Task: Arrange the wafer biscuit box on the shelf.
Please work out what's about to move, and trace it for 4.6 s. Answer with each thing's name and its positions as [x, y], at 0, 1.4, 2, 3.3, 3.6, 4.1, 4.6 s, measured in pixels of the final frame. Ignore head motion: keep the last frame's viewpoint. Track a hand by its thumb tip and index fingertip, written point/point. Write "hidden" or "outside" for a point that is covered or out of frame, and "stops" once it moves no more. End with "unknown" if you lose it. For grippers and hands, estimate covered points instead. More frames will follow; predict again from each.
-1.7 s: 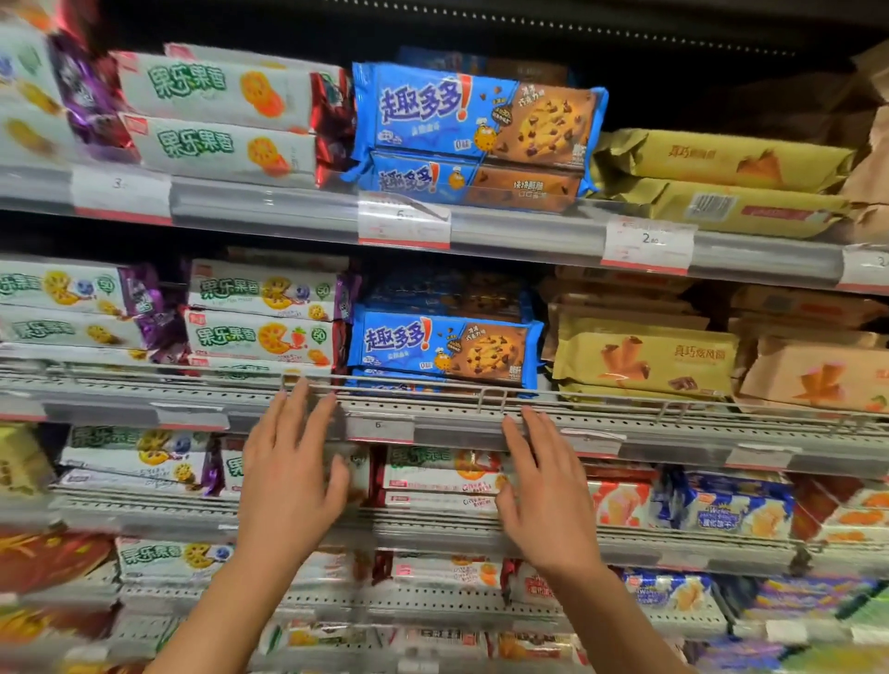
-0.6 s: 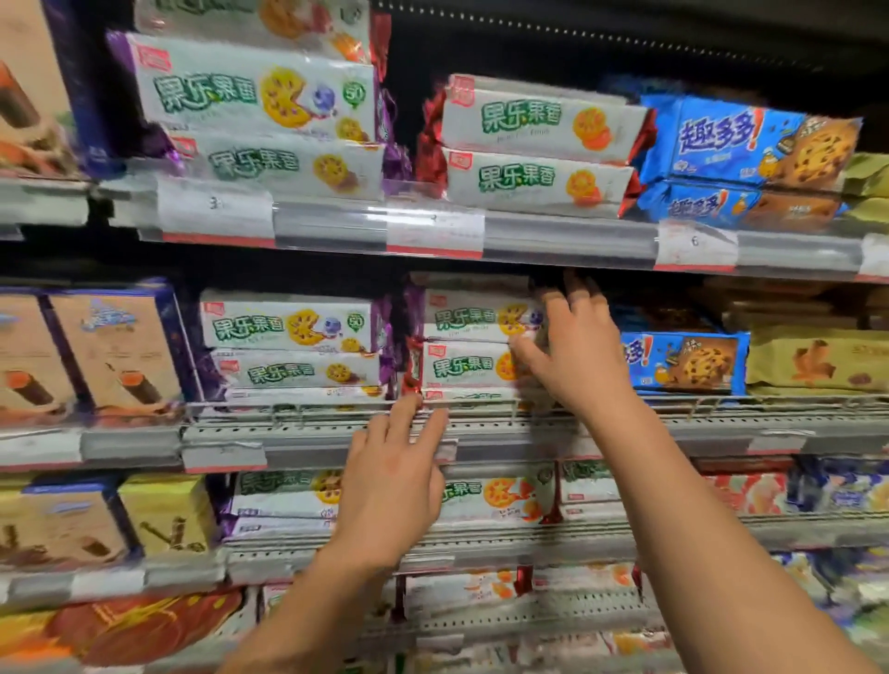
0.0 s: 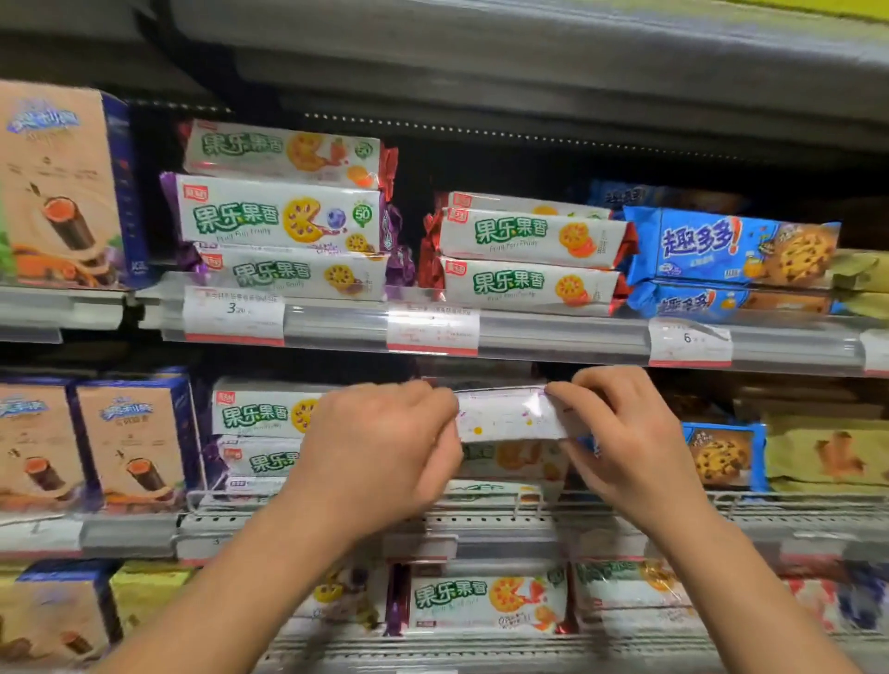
white and purple blueberry biscuit pack: [497, 414] [500, 341] [464, 153] [293, 153] stops
white and red strawberry biscuit pack: [285, 153] [342, 213] [282, 407] [255, 437] [326, 478] [505, 518] [520, 524]
left hand: [441, 422]/[430, 436] [383, 249]/[356, 180] [330, 389]/[291, 361] [324, 376]/[313, 328] [411, 439]/[414, 375] [497, 538]/[442, 471] [441, 533]/[439, 530]
right hand: [573, 430]/[561, 384] [559, 336]/[568, 318] [524, 157]/[533, 152] [388, 133]/[383, 125] [419, 403]/[414, 355] [583, 526]/[594, 489] [605, 538]/[616, 536]

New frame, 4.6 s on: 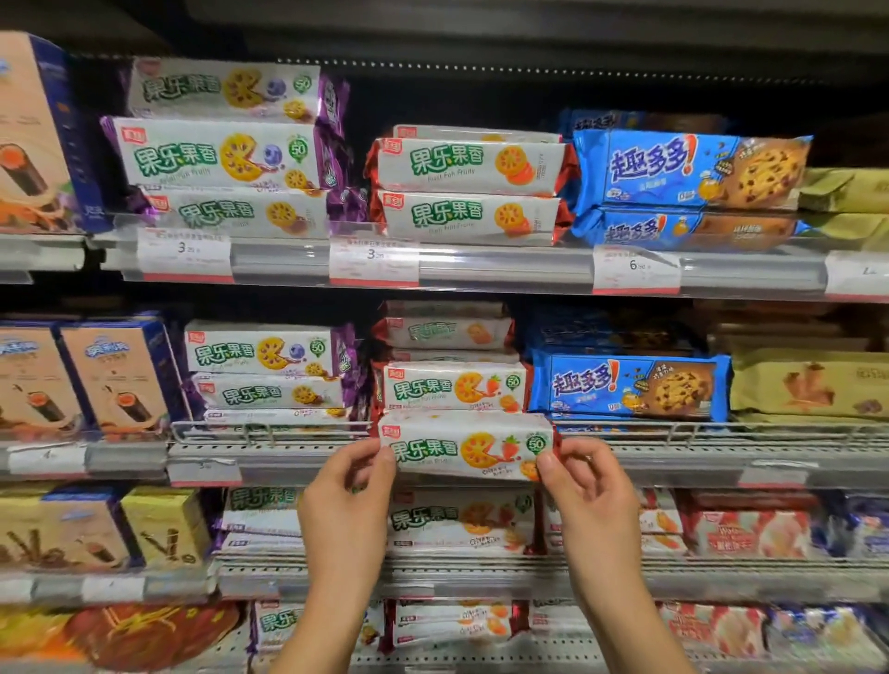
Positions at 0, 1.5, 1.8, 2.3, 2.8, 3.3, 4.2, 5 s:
white and red strawberry biscuit pack: [465, 447] [454, 339] [454, 339] [454, 339] [454, 339] hidden hidden hidden
left hand: [389, 454]/[388, 452] [505, 472]/[488, 426] [561, 615]/[541, 576] [546, 650]/[505, 573] [515, 655]/[490, 574] [499, 658]/[491, 603] outside/[466, 660] outside/[468, 660]
right hand: [541, 458]/[552, 456] [565, 449]/[560, 406] [590, 479]/[578, 439] [584, 493]/[580, 429] [573, 493]/[576, 431] outside/[579, 662] outside/[566, 655] outside/[574, 673]

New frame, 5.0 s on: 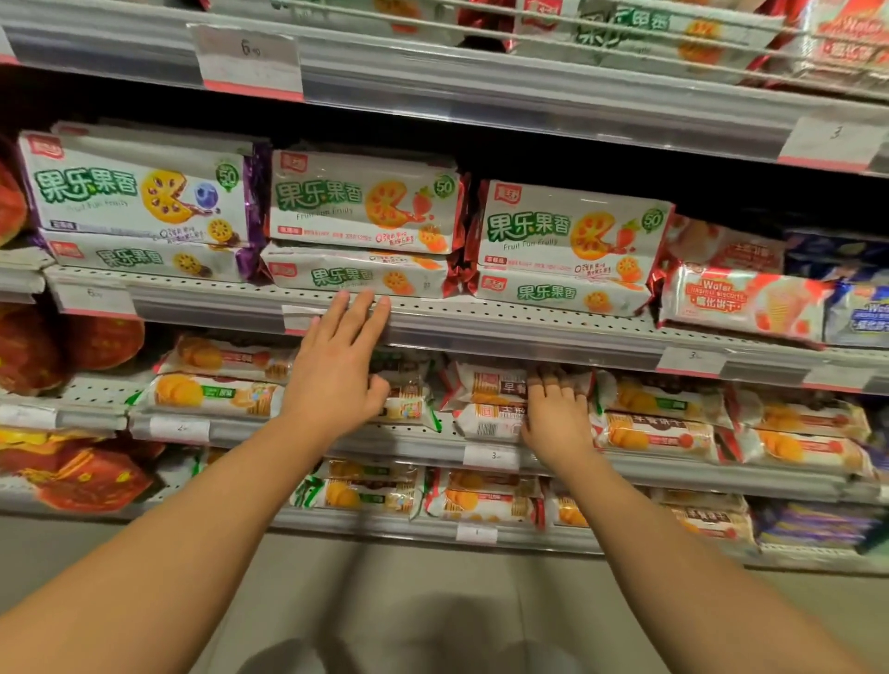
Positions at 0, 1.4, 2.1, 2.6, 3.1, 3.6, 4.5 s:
green-ended breakfast biscuit pack: [664, 399] [664, 399] [664, 399] [664, 399] [653, 403] [563, 495] [272, 408]
white and brown breakfast biscuit pack with red ends: [514, 385] [517, 406] [514, 383] stops
left hand: [377, 374]/[379, 300] [391, 374]/[379, 296] [396, 379]/[378, 298] [392, 375]/[381, 292] [389, 380]/[379, 299] [396, 373]/[377, 299] [332, 421]/[351, 397]
right hand: [527, 424]/[535, 389] [542, 441]/[540, 398] [543, 410]/[531, 365] [589, 406]/[591, 380] [648, 430]/[654, 384] [543, 495]/[562, 449] [343, 426]/[358, 363]

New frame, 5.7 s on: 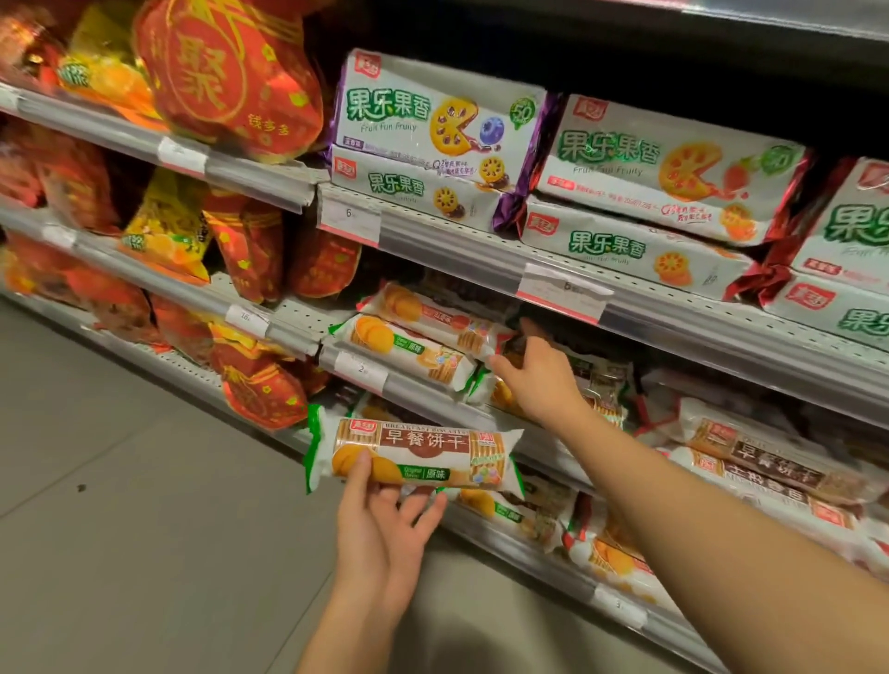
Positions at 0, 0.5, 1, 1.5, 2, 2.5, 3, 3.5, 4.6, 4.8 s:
green-ended breakfast biscuit pack: [414, 453] [434, 482] [460, 488] [474, 501] [456, 502] [441, 492] [460, 501] [491, 488] [614, 478] [607, 469]
red-ended jujube breakfast biscuit pack: [438, 320] [434, 317] [550, 434] [510, 464] [484, 473] [473, 474] [504, 505] [434, 486] [440, 385] [446, 453]
left hand: [371, 450]/[400, 442] [395, 452]/[420, 446] [418, 457]/[447, 449] [419, 461]/[472, 447] [411, 460]/[456, 448] [406, 460]/[439, 435] [441, 472]/[476, 457] [426, 449]/[423, 421] [441, 380]/[378, 340] [440, 446]/[378, 402]
right hand: [492, 354]/[520, 339] [470, 350]/[492, 334] [580, 525]/[621, 503] [524, 557]/[558, 527] [495, 567]/[530, 532] [537, 545]/[546, 568] [458, 591]/[500, 548] [510, 588]/[527, 544] [619, 560]/[651, 536] [612, 547]/[652, 525]

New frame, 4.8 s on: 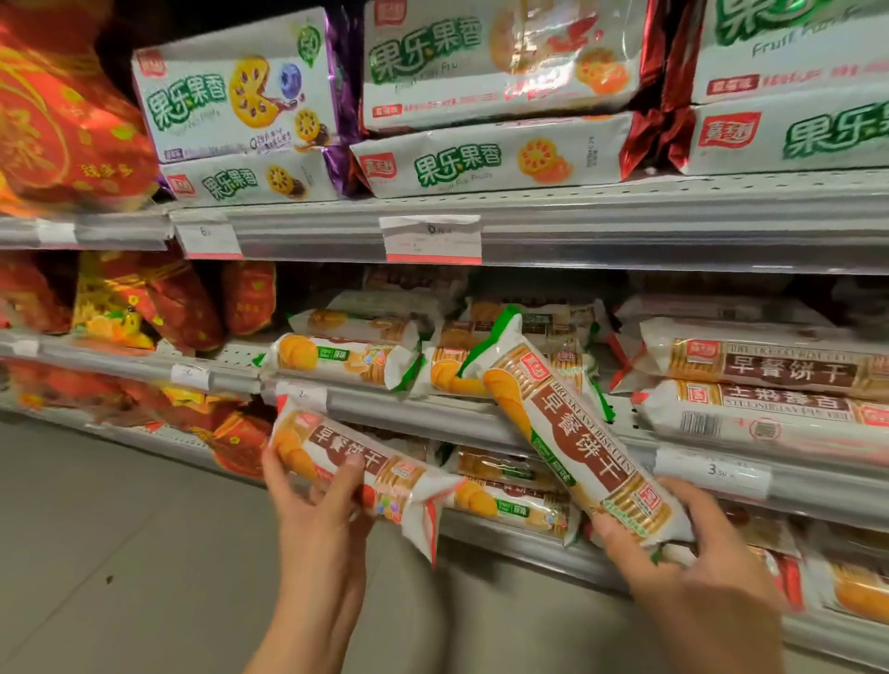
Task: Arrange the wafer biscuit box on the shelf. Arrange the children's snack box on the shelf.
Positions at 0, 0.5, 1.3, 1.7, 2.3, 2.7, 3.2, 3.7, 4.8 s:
green-ended breakfast biscuit pack: [576, 434] [428, 342] [371, 321] stops
red-ended jujube breakfast biscuit pack: [358, 466] [328, 485] [355, 469] [446, 471] outside outside outside outside outside
left hand: [360, 459]/[280, 427] [359, 469]/[268, 460] [410, 460]/[312, 426] [528, 495]/[427, 432] [719, 529]/[645, 413] [672, 517]/[653, 422] [673, 516]/[663, 410] [663, 523]/[655, 412] [514, 279]/[494, 210]
right hand: [585, 531]/[631, 492] [428, 407]/[457, 351] [411, 405]/[418, 369] [482, 544]/[520, 487] outside outside outside outside/[875, 465] [644, 304]/[674, 199]

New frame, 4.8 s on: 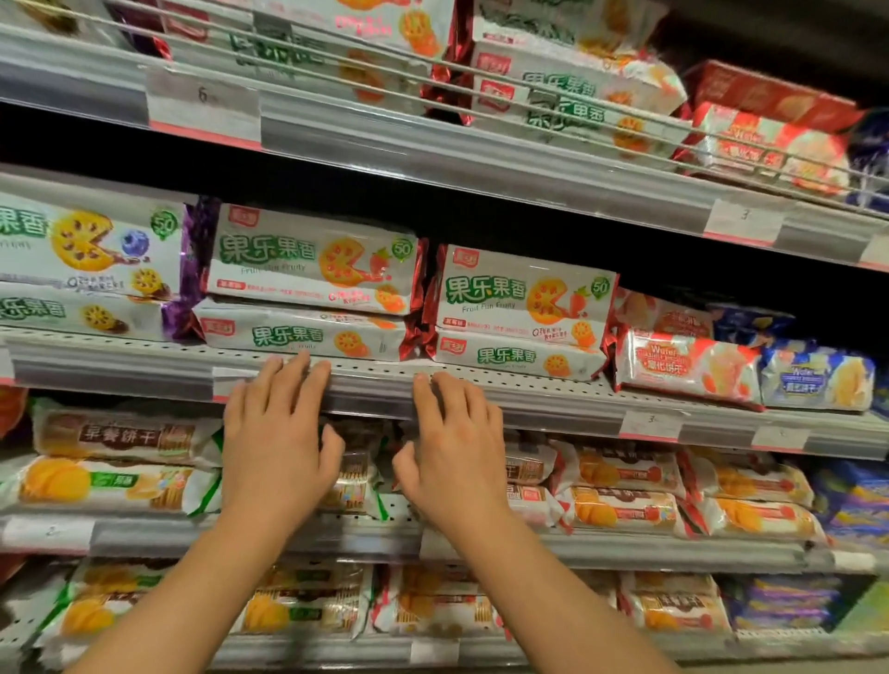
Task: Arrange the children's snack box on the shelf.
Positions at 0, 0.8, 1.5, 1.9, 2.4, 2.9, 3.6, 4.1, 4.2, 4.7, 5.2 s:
left hand: [328, 427]/[315, 371] [325, 387]/[321, 356] outside outside outside outside outside outside outside outside outside
right hand: [409, 448]/[426, 383] [381, 156]/[377, 64] [349, 16]/[383, 25] outside/[372, 30] outside outside outside outside outside outside outside

